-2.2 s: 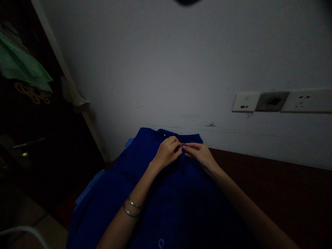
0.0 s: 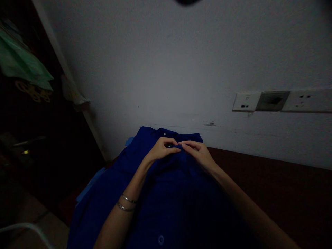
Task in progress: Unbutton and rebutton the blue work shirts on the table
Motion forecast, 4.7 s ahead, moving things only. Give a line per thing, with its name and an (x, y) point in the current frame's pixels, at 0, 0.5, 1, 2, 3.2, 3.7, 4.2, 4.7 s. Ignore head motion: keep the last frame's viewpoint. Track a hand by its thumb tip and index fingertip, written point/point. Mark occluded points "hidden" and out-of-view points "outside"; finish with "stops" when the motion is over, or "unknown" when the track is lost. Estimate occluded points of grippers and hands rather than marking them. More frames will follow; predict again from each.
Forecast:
left hand: (181, 151)/(179, 149) (181, 152)/(180, 151) (181, 155)/(180, 153) (181, 147)/(181, 144) (176, 137)/(177, 136) (171, 149)/(174, 148) unknown
right hand: (183, 146)/(179, 144) (183, 145)/(182, 148) (182, 146)/(182, 151) (185, 143)/(183, 147) (185, 150)/(182, 150) (189, 146)/(185, 139) (184, 156)/(180, 153) (173, 185)/(167, 173)

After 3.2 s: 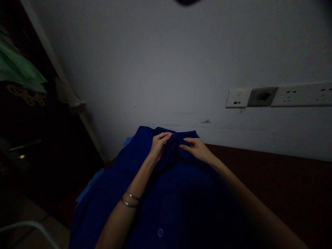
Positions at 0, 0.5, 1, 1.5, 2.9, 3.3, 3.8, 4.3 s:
dark blue work shirt with reflective stripes: (162, 188) (162, 189) (161, 189) (161, 189) (158, 193) stops
left hand: (172, 135)/(173, 134) (167, 147)/(171, 145) unknown
right hand: (181, 146)/(178, 147) (184, 143)/(181, 136) (181, 153)/(177, 150) (171, 181)/(164, 170) (166, 153)/(167, 154) (180, 141)/(180, 141) (172, 161)/(164, 149) (165, 175)/(164, 173)

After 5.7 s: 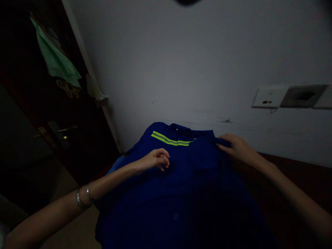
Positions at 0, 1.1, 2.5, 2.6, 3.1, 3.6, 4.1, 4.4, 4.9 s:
dark blue work shirt with reflective stripes: (176, 182) (177, 179) (175, 170) stops
left hand: (168, 162)/(169, 158) (170, 140)/(172, 139) (177, 143)/(178, 146) (178, 143)/(178, 146) (181, 143)/(180, 145) (180, 141)/(180, 143) stops
right hand: (219, 146)/(217, 144) (200, 162)/(194, 156) (184, 146)/(182, 146) (183, 143)/(181, 143) (182, 144)/(180, 144) (182, 145)/(180, 143) (184, 144)/(183, 144) (182, 143)/(182, 144) (181, 142)/(181, 143)

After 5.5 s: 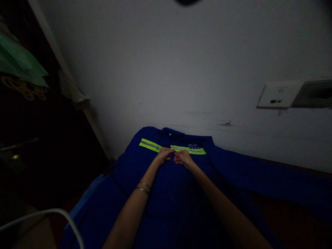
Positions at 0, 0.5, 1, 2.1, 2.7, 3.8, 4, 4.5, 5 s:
left hand: (176, 150)/(173, 153) (174, 147)/(173, 150) (173, 147)/(173, 149) (175, 148)/(175, 149) (171, 153)/(174, 152) (167, 153)/(175, 150) (170, 153)/(175, 150) (174, 151)/(173, 153) (173, 153)/(172, 153)

